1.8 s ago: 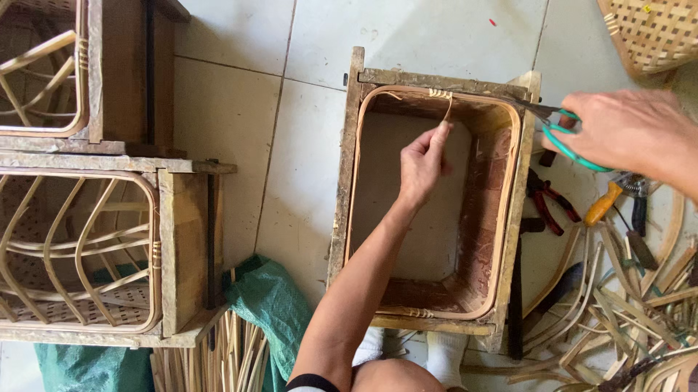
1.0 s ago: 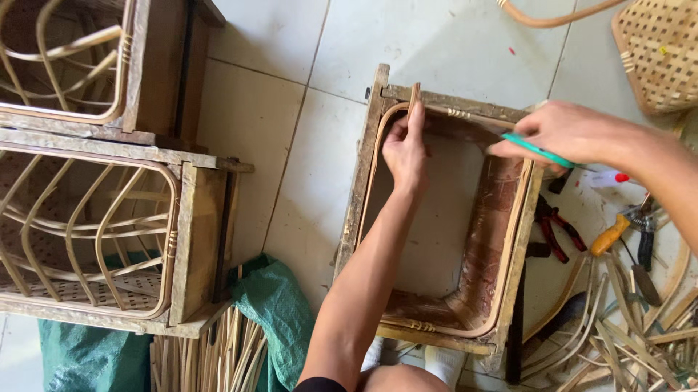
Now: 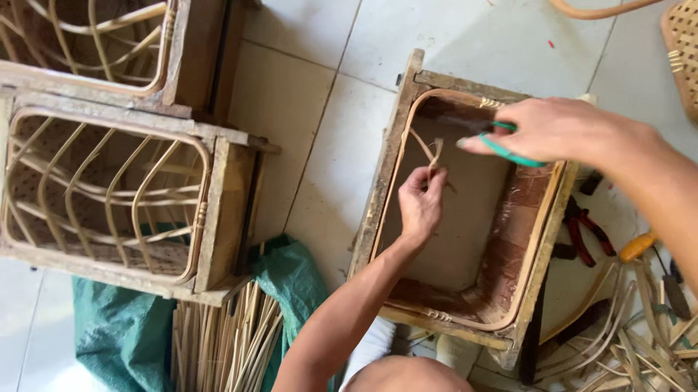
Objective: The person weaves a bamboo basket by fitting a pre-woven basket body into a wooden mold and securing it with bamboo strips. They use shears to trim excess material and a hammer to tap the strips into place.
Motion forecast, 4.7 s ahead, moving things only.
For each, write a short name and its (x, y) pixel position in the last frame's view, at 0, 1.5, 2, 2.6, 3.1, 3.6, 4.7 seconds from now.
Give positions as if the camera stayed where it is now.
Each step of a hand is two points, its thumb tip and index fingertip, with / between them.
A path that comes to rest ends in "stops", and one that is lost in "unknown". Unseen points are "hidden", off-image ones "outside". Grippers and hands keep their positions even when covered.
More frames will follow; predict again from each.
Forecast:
green-handled scissors: (499, 142) (613, 197) (553, 227) (607, 371) (372, 279) (456, 218) (399, 249)
bunch of thin bamboo trimmings: (430, 158) (488, 153) (491, 164) (223, 257) (278, 261) (287, 247) (326, 259)
left hand: (443, 171)/(445, 176) (499, 178)/(499, 180) (495, 189)/(500, 185) (231, 275)/(238, 276) (287, 270)/(293, 276) (295, 263)/(298, 267) (351, 262)/(339, 264)
right hand: (471, 146)/(520, 155) (587, 174)/(587, 217) (567, 233)/(587, 233) (582, 347)/(579, 354) (374, 290)/(381, 273) (411, 216)/(420, 211) (385, 243)/(390, 239)

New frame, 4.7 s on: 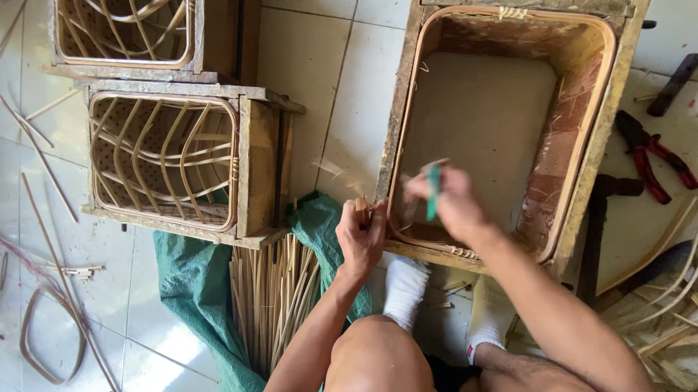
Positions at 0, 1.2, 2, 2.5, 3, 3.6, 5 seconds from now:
green-handled scissors: (432, 191) (553, 89) (542, 50) (532, 7) outside (629, 66) (545, 14)
bunch of thin bamboo trimmings: (358, 203) (477, 82) (556, 182) (275, 171) (421, 53) (425, 22) (428, 58)
left hand: (383, 205)/(371, 208) (463, 106)/(465, 92) (526, 183)/(529, 169) (250, 156)/(279, 177) (449, 80)/(465, 80) (457, 20)/(469, 25) (457, 56)/(461, 63)
right hand: (416, 185)/(422, 182) (530, 103)/(558, 96) (507, 64)/(547, 79) (492, 28)/(537, 50) (498, 31)/(553, 32) (596, 100)/(685, 97) (510, 34)/(560, 59)

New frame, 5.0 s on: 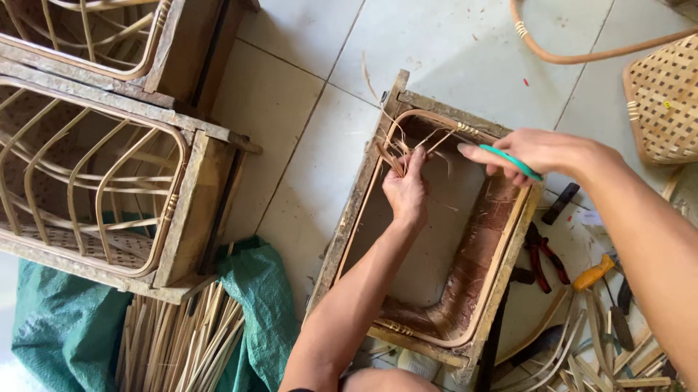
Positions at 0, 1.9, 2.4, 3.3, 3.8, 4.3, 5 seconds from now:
green-handled scissors: (499, 156) outside outside outside outside hidden hidden
empty wooden basket mold: (428, 226) (428, 226) (435, 214) (534, 187) (468, 190) (451, 195) (451, 195)
bent bamboo rim hoop: (594, 41) (594, 41) (594, 41) (594, 41) (594, 41) (594, 41) outside
bunch of thin bamboo trimmings: (398, 152) outside stops
left hand: (418, 151)/(420, 155) (107, 231)/(51, 205) (375, 182)/(348, 166) (350, 17)/(345, 14) (338, 252)/(332, 238) (271, 259)/(274, 231) (351, 264)/(362, 241)
right hand: (467, 154)/(496, 176) outside (481, 204)/(500, 214) outside/(622, 116) (454, 308)/(456, 306) (587, 109)/(576, 110) (526, 78)/(538, 55)

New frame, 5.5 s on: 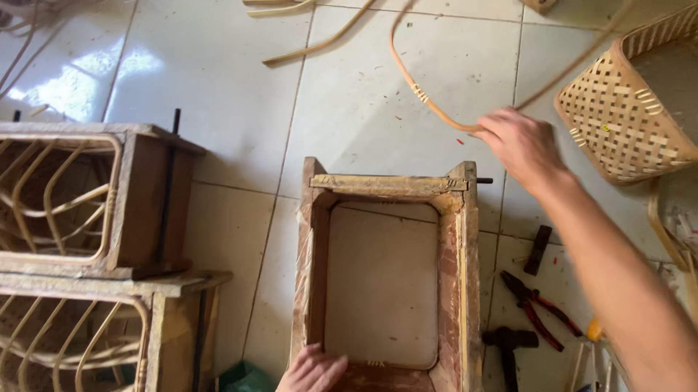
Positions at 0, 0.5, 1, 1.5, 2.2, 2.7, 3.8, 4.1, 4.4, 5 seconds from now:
bent bamboo rim hoop: (507, 49) (437, 313) (407, 321) (461, 355) (460, 361) (431, 289) (415, 299) (422, 321) (419, 317) (408, 347)
left hand: (342, 381)/(341, 357) outside/(387, 382) outside outside outside outside outside outside outside outside
right hand: (481, 137)/(483, 134) outside (514, 391)/(523, 355) outside outside (523, 301)/(532, 290) (493, 311)/(505, 310) (494, 332)/(505, 337) (495, 331)/(506, 336) (400, 218)/(402, 198)

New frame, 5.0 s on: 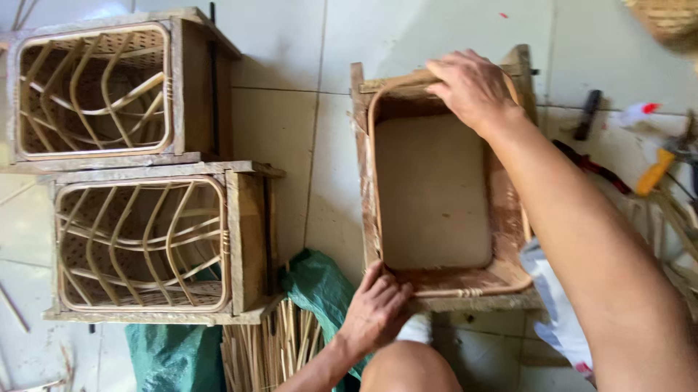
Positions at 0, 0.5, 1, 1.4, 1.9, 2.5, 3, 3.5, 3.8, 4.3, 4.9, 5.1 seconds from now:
empty wooden basket mold: (449, 187) (449, 187) (449, 187) (449, 187) (449, 187) (449, 187) (447, 167) (457, 173) (443, 186) (451, 185) (448, 171) (441, 171)
bent bamboo rim hoop: (449, 183) (453, 167) (453, 176) (458, 181) (438, 181) (443, 174) (443, 167) (459, 170) (446, 186) (455, 186) (450, 172) (445, 172)
left hand: (409, 311)/(408, 285) (375, 128)/(359, 86) (372, 111)/(353, 94) (406, 86)/(394, 55) (453, 91)/(462, 76) (455, 93)/(464, 73) (364, 109)/(328, 84) (406, 302)/(397, 284) (402, 308)/(397, 290) (364, 104)/(352, 102) (372, 96)/(328, 62) (355, 103)/(325, 66)
right hand: (429, 86)/(430, 64) (429, 80)/(438, 82) (431, 88)/(437, 92) (508, 93)/(508, 70) (508, 138)/(522, 104) (514, 130)/(526, 96) (486, 155)/(538, 122) (504, 156)/(551, 127) (486, 174)/(512, 173) (496, 189)/(530, 189) (485, 190)/(536, 167) (494, 218)/(523, 219)

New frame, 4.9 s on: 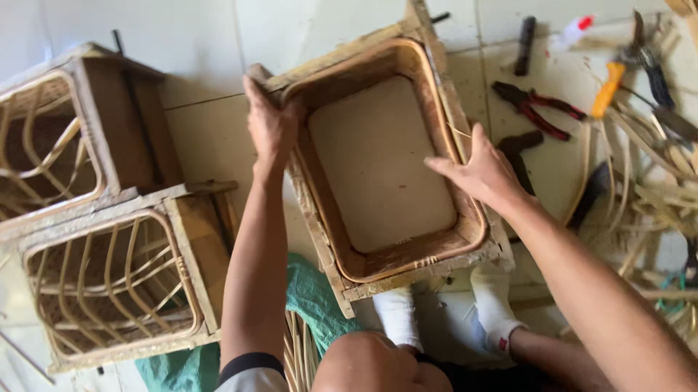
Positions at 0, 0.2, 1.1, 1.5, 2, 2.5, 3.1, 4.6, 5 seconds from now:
left hand: (296, 96)/(243, 73) (284, 107)/(244, 76) (382, 291)/(374, 270) (388, 295)/(374, 274) (383, 292)/(371, 272) (384, 295)/(370, 277) (354, 259)/(311, 232) (316, 182)/(286, 148) (313, 179)/(284, 146)
right hand: (434, 164)/(485, 127) (448, 192)/(482, 185) (433, 124)/(461, 114) (449, 111)/(454, 103) (516, 197)/(532, 153) (477, 239)/(482, 222) (326, 212)/(340, 210) (297, 116)/(309, 106) (347, 80)/(346, 60)

